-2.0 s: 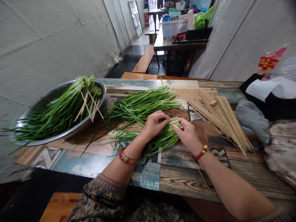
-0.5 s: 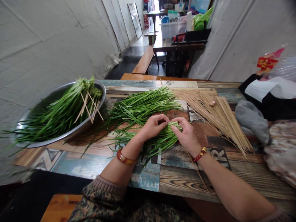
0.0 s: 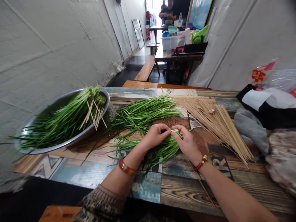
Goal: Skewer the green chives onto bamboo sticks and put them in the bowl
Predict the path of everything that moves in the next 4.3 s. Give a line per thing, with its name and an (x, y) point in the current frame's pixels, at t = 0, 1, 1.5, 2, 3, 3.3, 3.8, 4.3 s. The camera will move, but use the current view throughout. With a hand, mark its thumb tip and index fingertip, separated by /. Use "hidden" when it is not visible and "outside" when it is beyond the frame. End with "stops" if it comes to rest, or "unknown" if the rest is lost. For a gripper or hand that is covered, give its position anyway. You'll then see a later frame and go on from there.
left hand: (171, 132)/(172, 135) (162, 128)/(163, 131) (165, 128)/(167, 130) (168, 129)/(170, 131) (168, 130)/(171, 132) (168, 130)/(170, 133) stops
right hand: (173, 133)/(173, 129) (171, 137)/(170, 137) (174, 133)/(172, 131) (173, 133)/(172, 131) (173, 134)/(171, 132) (173, 133)/(171, 132) (173, 133)/(175, 125) (173, 133)/(173, 130)

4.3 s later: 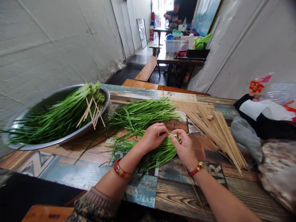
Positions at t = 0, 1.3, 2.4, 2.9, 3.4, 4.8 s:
bamboo skewer threaded with green chives: (163, 151) (163, 135) (157, 132) (136, 143) (133, 148) (139, 156)
left hand: (167, 134)/(168, 138) (163, 121)/(160, 124) (154, 121)/(170, 95) (130, 133)/(146, 126) (127, 131)/(145, 132) (142, 136)/(145, 140)
right hand: (171, 137)/(172, 133) (180, 132)/(175, 135) (213, 114)/(199, 116) (181, 125)/(174, 124) (168, 134)/(165, 133) (178, 141)/(173, 141)

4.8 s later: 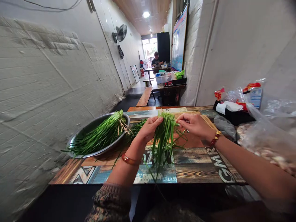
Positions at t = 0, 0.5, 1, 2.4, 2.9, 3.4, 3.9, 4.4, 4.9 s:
left hand: (165, 119)/(164, 124) (167, 120)/(168, 125) (164, 117)/(166, 117) (163, 122)/(160, 123) (159, 121)/(158, 121) (160, 122)/(159, 122) stops
right hand: (178, 121)/(177, 124) (173, 120)/(173, 123) (177, 126)/(177, 129) (180, 126)/(178, 130) (179, 126)/(177, 130) (179, 127)/(176, 130) (170, 126)/(171, 127) (172, 125)/(172, 126) (172, 124)/(173, 127)

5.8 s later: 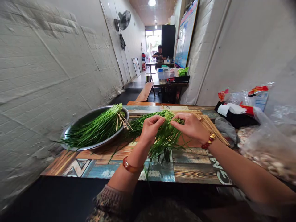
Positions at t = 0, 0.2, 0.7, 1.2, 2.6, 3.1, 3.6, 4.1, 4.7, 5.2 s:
bamboo skewer threaded with green chives: (166, 133) (166, 134) (167, 134) (168, 133) (168, 128) (170, 116) (183, 96) (187, 103) (192, 102) (184, 101)
left hand: (167, 119)/(165, 123) (168, 120)/(166, 124) (169, 120)/(167, 124) (170, 120)/(169, 125) (172, 122)/(173, 120) (164, 126)/(164, 124) (152, 122)/(152, 120) (135, 167)/(138, 171) (162, 131)/(163, 127) (181, 148)/(181, 139)
right hand: (172, 122)/(172, 124) (171, 123)/(172, 123) (169, 121)/(171, 122) (175, 119)/(174, 122) (180, 118)/(179, 119) (181, 105)/(184, 108) (198, 91)/(199, 93) (201, 101)/(204, 103) (207, 101)/(211, 104) (199, 98)/(203, 102)

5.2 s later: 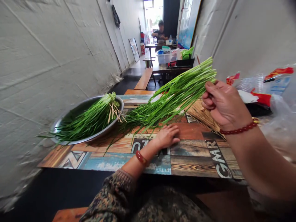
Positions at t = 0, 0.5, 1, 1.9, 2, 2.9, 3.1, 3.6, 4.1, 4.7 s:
bamboo skewer threaded with green chives: (184, 89) (198, 88) (154, 126) (153, 129) (154, 135) (155, 137) (158, 135) (166, 131) (170, 131) (169, 134)
single green chive stalk: hidden hidden hidden hidden hidden hidden (147, 113) (164, 116) (167, 120) (169, 121)
left hand: (179, 140)/(180, 130) (148, 121)/(151, 117) (132, 123)/(145, 121) (135, 143)/(154, 136) (142, 146)/(149, 133) (145, 119)/(144, 122) (152, 112)/(152, 114) (169, 116)/(166, 116) (171, 120)/(170, 122) (171, 121)/(173, 121)
right hand: (204, 84)/(209, 89) (219, 82)/(226, 90) (171, 114)/(176, 120) (168, 121)/(172, 126) (170, 129)/(173, 133) (169, 127)/(168, 130) (171, 127)/(169, 128) (175, 123)/(172, 122) (175, 124)/(174, 121) (176, 125)/(174, 123)

